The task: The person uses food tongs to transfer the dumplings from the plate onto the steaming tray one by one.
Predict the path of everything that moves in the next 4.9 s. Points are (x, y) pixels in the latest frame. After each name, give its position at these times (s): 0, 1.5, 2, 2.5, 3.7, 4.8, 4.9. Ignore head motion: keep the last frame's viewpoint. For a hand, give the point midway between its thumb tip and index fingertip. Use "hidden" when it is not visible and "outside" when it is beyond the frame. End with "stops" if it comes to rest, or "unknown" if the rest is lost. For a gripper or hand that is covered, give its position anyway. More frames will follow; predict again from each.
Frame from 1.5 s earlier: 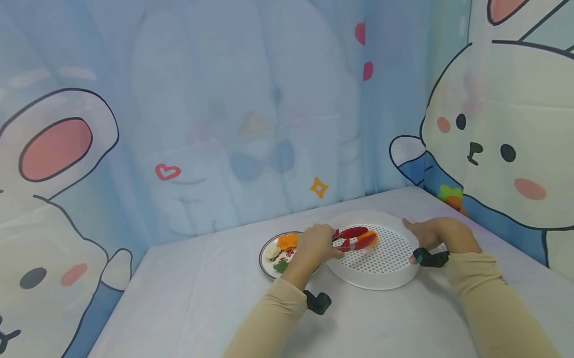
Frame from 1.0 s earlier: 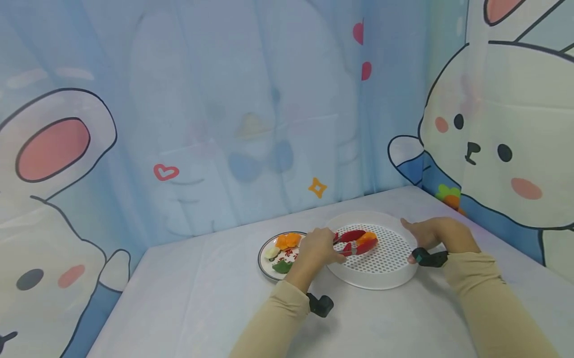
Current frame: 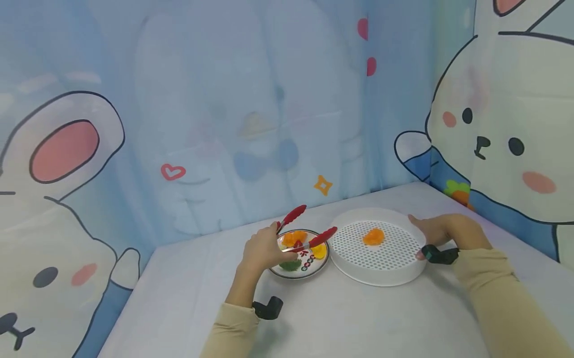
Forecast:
red-tipped food tongs: (293, 236) (261, 265) (261, 265) (261, 264) (264, 261) (305, 245) (307, 246)
green dumpling: (291, 265) (291, 265) (290, 260) (289, 259) (291, 254) (331, 235) (334, 235)
left hand: (304, 239) (270, 265) (272, 264) (273, 264) (275, 259) (314, 246) (317, 247)

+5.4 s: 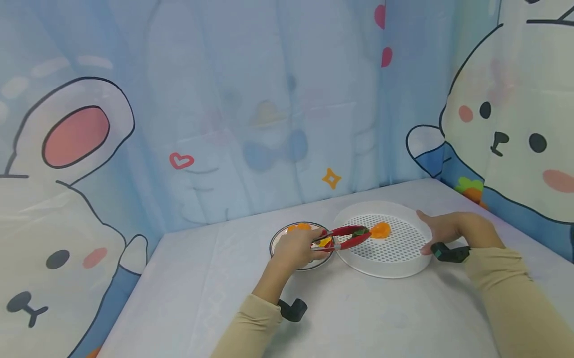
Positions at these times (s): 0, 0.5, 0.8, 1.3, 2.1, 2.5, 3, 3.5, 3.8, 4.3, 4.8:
red-tipped food tongs: (335, 240) (342, 238) (349, 241) (350, 241) (346, 236) (334, 223) (291, 230) (272, 241) (273, 242) (275, 248) (273, 248)
green dumpling: (360, 233) (366, 235) (374, 238) stops
left hand: (342, 241) (353, 239) (359, 241) (359, 241) (352, 237) (341, 226) (303, 230) (285, 239) (285, 241) (286, 247) (284, 247)

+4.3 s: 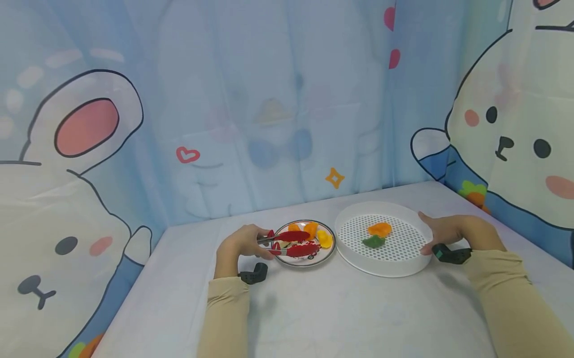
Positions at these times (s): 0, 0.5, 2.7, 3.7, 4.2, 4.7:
red-tipped food tongs: (278, 245) (276, 245) (270, 235) (330, 227) (340, 231) (346, 232)
orange dumpling: (294, 229) (294, 230) (295, 229) (358, 220) (358, 228) (359, 230)
left hand: (289, 244) (287, 244) (282, 236) (339, 229) (351, 236) (355, 238)

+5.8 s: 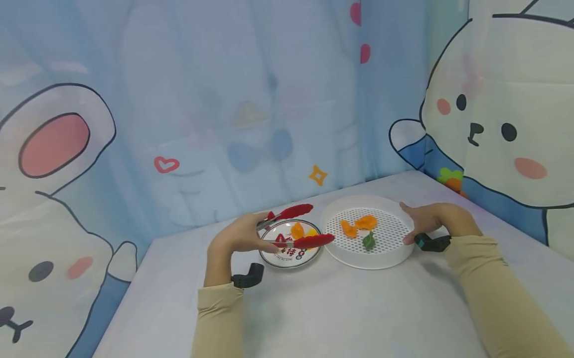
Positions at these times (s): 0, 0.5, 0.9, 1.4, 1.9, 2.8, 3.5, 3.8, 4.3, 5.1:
red-tipped food tongs: (285, 230) (243, 245) (250, 247) (252, 249) (251, 249) (280, 221) (290, 227) (265, 245) (273, 239) (284, 236)
white dumpling: (276, 245) (276, 245) (276, 245) (277, 243) (276, 244) (305, 210) (313, 239) (313, 239) (313, 239) (310, 233)
yellow dumpling: (312, 236) (312, 236) (312, 236) (312, 236) (312, 236) (312, 236) (312, 236) (312, 236) (312, 236) (279, 239)
left hand: (292, 228) (258, 244) (263, 246) (264, 248) (263, 249) (291, 223) (302, 229) (277, 242) (286, 237) (298, 233)

